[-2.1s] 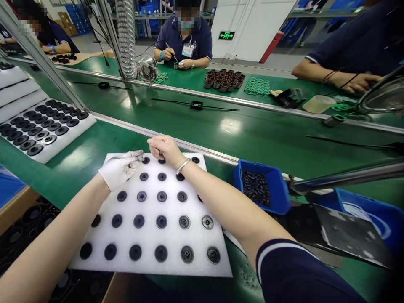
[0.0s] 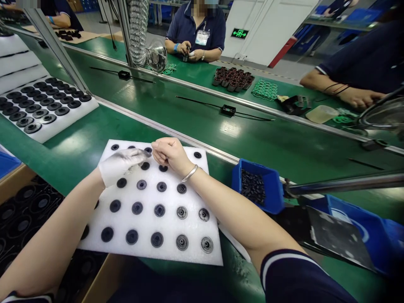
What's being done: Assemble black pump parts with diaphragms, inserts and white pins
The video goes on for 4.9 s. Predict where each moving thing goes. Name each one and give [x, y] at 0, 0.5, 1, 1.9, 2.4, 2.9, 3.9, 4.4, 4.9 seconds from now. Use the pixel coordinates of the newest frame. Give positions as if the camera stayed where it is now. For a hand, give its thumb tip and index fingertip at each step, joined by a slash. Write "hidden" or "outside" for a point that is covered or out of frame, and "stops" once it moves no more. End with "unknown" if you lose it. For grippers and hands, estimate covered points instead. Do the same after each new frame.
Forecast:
thin metal insertion tool: [152, 154] [150, 157] [148, 154] [145, 170] [144, 179] [146, 183] [149, 193] [141, 202] [143, 212]
first handful of small black inserts: [144, 155] [142, 160] [142, 157] [151, 171] [146, 178] [151, 182] [160, 191] [156, 191] [143, 192]
left hand: [149, 159]/[150, 158] [147, 155]/[144, 165] [151, 158]/[145, 164] [161, 165]/[154, 175] [160, 188]/[153, 185] unknown
right hand: [150, 143]/[165, 158] [148, 143]/[163, 159] [150, 150]/[163, 165] [155, 143]/[171, 172] [145, 175]/[163, 192] [143, 178]/[161, 193] [167, 174]/[185, 199] [165, 190]/[186, 218] [141, 210]/[160, 230]

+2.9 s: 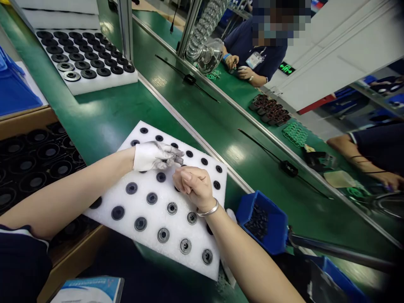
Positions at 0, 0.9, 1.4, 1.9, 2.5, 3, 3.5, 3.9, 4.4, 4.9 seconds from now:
thin metal insertion tool: [187, 181] [201, 195] [202, 205] [205, 216] [208, 231] [212, 246] [190, 278] [166, 292] [168, 280] [170, 267]
first handful of small black inserts: [177, 179] [181, 190] [181, 189] [168, 185] [155, 182] [163, 188] [169, 225] [165, 238] [157, 240] [132, 195]
right hand: [181, 174]/[190, 195] [236, 186]/[236, 217] [246, 207]/[243, 238] [178, 206]/[185, 231] [172, 206]/[179, 228] [295, 229]/[286, 279] [261, 275]/outside [203, 290]/outside [165, 251]/[172, 278] [156, 250]/[170, 274]

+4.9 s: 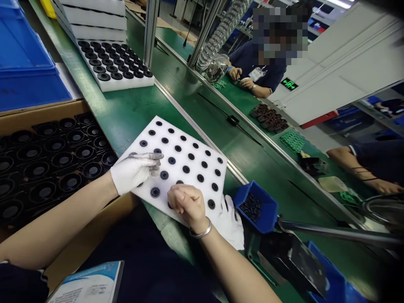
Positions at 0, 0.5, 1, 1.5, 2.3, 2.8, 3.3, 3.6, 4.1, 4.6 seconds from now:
thin metal insertion tool: [191, 184] [193, 176] [188, 165] [197, 131] hidden hidden [218, 216] [235, 246] [204, 219] [212, 226]
first handful of small black inserts: [155, 164] [165, 173] [171, 179] hidden hidden hidden hidden hidden hidden hidden
left hand: [158, 164]/[163, 158] [173, 167]/[173, 170] [182, 182]/[178, 187] unknown
right hand: [175, 192]/[183, 214] [227, 156]/[230, 186] [211, 149]/[217, 179] [209, 108]/[210, 134] [191, 108]/[195, 124] [210, 97]/[211, 117] [182, 231]/[192, 240] [214, 245]/[213, 237] [207, 203]/[211, 203] [214, 207]/[214, 203]

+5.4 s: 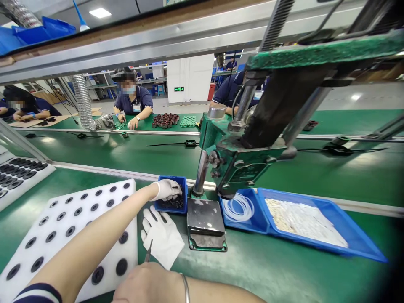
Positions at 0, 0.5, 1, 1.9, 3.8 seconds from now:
thin metal insertion tool: [149, 252] [148, 245] [100, 233] [36, 207] [45, 202]
second handful of small black inserts: [174, 194] [167, 187] [82, 225] [58, 226] [52, 213]
left hand: [186, 193]/[181, 195] [171, 170]/[169, 180] [82, 210]/[82, 219] [62, 213]/[61, 217] [57, 201]/[58, 206]
right hand: outside/[119, 301] [115, 297]/outside [114, 200]/[120, 222] [43, 174]/[57, 186] [43, 196]/[62, 200]

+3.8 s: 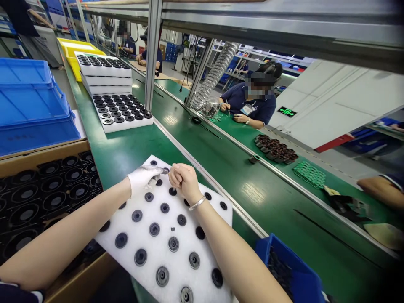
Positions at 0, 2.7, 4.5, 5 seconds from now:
thin metal insertion tool: [169, 173] [153, 188] [144, 227] [140, 227]
second handful of small black inserts: [157, 178] hidden [140, 224] [124, 206]
right hand: [173, 167]/[181, 183] [154, 194]/[168, 213] [157, 205]/[168, 231] [145, 218]/[161, 239]

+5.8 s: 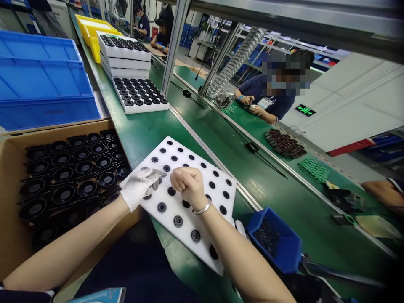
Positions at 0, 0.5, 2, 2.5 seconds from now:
thin metal insertion tool: [169, 176] [191, 180] [155, 192] hidden
second handful of small black inserts: [155, 182] [169, 187] [149, 191] [143, 191]
left hand: [162, 171]/[163, 176] [175, 177]/[175, 180] [155, 190]/[153, 197] [153, 178]/[154, 184]
right hand: [179, 167]/[189, 188] [217, 165]/[219, 192] [158, 192]/[170, 212] [166, 187]/[183, 208]

